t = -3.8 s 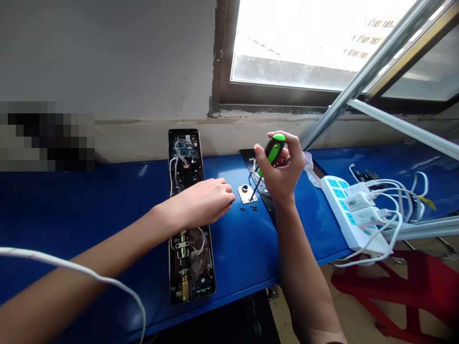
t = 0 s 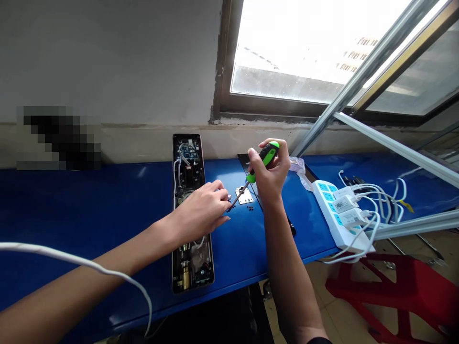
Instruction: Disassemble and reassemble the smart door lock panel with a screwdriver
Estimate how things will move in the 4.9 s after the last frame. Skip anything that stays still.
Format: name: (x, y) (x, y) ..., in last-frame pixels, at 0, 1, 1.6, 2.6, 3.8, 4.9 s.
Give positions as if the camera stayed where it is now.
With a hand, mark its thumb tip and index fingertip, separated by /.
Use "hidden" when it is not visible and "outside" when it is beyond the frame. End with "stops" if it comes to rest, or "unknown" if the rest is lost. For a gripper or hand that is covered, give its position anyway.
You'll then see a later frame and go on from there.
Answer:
green and black screwdriver: (260, 164) (231, 179) (225, 183) (207, 184) (169, 214) (138, 215)
small black screw: (229, 210) (180, 217) (178, 217) (170, 216) hidden hidden
left hand: (227, 218)/(226, 213) (177, 220)/(181, 218) (176, 221)/(179, 216) (177, 222)/(176, 208) (168, 219)/(178, 217) (171, 217)/(176, 213)
right hand: (250, 150)/(261, 151) (231, 158)/(242, 163) (225, 161)/(236, 166) (197, 191)/(225, 145) (169, 225)/(146, 193) (168, 211)/(121, 188)

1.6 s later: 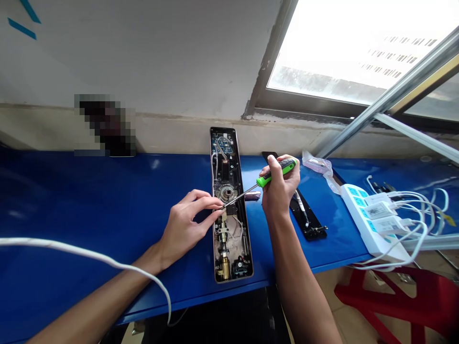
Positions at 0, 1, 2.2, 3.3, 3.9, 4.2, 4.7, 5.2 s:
green and black screwdriver: (269, 178) (273, 175) (247, 201) (236, 198) (234, 196) (232, 190) stops
right hand: (273, 155)/(281, 161) (258, 182)/(304, 136) (230, 213)/(250, 177) (258, 197)/(235, 170) (234, 202)/(231, 178) (248, 192)/(229, 164) (250, 192)/(230, 167) (235, 196)/(228, 169)

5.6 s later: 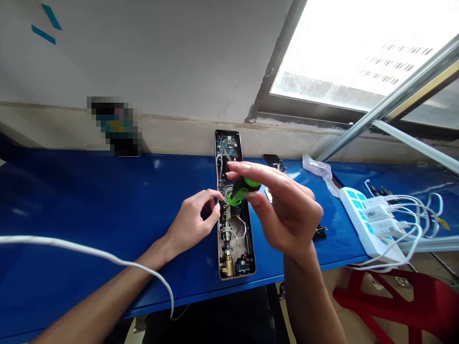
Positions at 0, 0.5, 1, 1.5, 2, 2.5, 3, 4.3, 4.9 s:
green and black screwdriver: (240, 190) (244, 187) (312, 169) (305, 177) (317, 171) (287, 165) (289, 170) (284, 171) (293, 169)
small black screw: hidden hidden (275, 201) (285, 199) (285, 205) (242, 201) (231, 196) (229, 204) hidden
left hand: (218, 205)/(223, 203) (218, 203)/(222, 198) (249, 195)/(255, 193) (267, 201)/(269, 202) (249, 196)/(259, 193) (216, 206)/(230, 195) (225, 207)/(231, 197) (226, 207)/(227, 205) (227, 206)/(228, 194)
right hand: (250, 195)/(243, 169) (236, 200)/(245, 164) (298, 177)/(326, 148) (294, 183)/(309, 161) (305, 177)/(330, 150) (289, 160)/(311, 136) (294, 165)/(319, 149) (280, 171)/(315, 144) (281, 173)/(335, 143)

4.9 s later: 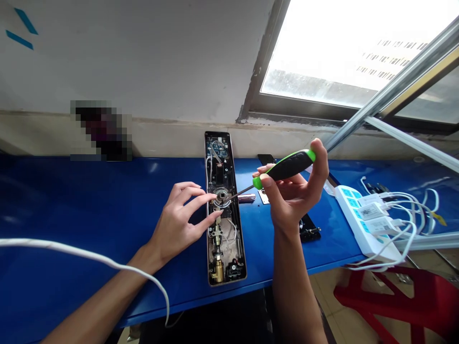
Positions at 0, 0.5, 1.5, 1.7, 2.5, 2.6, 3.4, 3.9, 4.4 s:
green and black screwdriver: (276, 173) (277, 184) (271, 193) (269, 192) (264, 193) (264, 191) (264, 199) (261, 196) (256, 195)
left hand: (216, 211)/(216, 199) (214, 212)/(221, 206) stops
right hand: (265, 177)/(316, 145) (260, 192)/(312, 157) (271, 199)/(291, 174) (293, 193)/(290, 167) (279, 200)/(278, 169) (286, 191)/(279, 165) (277, 203)/(276, 176) (287, 196)/(275, 175) (258, 200)/(268, 183)

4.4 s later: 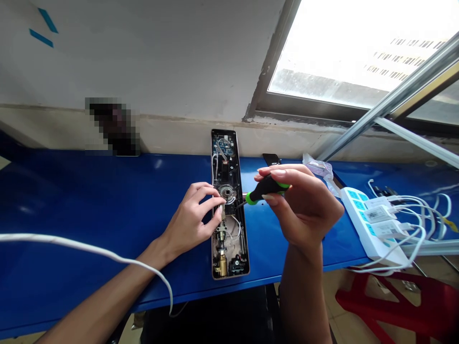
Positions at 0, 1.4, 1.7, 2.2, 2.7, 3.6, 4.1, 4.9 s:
green and black screwdriver: (263, 189) (305, 181) (308, 180) (298, 180) (315, 178) (276, 162) (275, 166) (269, 170)
small black screw: hidden (268, 203) (268, 203) (270, 203) (268, 203) (225, 196) (224, 202) (221, 206)
left hand: (220, 208)/(226, 204) (257, 205)/(258, 203) (260, 206)/(261, 206) (263, 208)/(260, 208) (256, 206)/(256, 198) (220, 208)/(222, 199) (222, 206)/(223, 203) (219, 209)/(221, 206)
right hand: (264, 195)/(276, 177) (290, 191)/(322, 164) (292, 188)/(327, 161) (287, 188)/(309, 162) (297, 187)/(340, 157) (271, 162)/(303, 135) (270, 169)/(303, 142) (263, 172)/(296, 141)

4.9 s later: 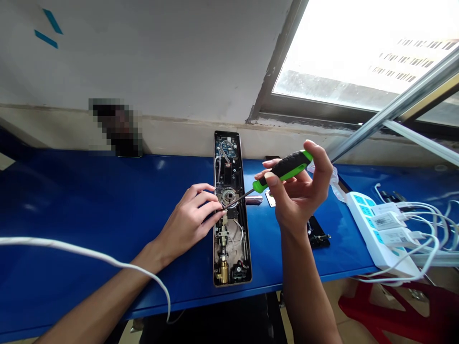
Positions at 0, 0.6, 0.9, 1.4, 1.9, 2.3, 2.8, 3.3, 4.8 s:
green and black screwdriver: (275, 175) (273, 179) (257, 185) (244, 184) (251, 186) (251, 185) (251, 186) (251, 187) (257, 196)
left hand: (222, 212)/(224, 210) (225, 216)/(225, 208) (218, 218)/(226, 208) (212, 207)/(221, 204) stops
right hand: (268, 177)/(305, 146) (258, 188)/(306, 146) (241, 201)/(281, 159) (246, 199)/(254, 159) (276, 188)/(263, 160) (274, 186)/(261, 159) (277, 186)/(259, 163) (270, 189)/(261, 162) (259, 200)/(264, 173)

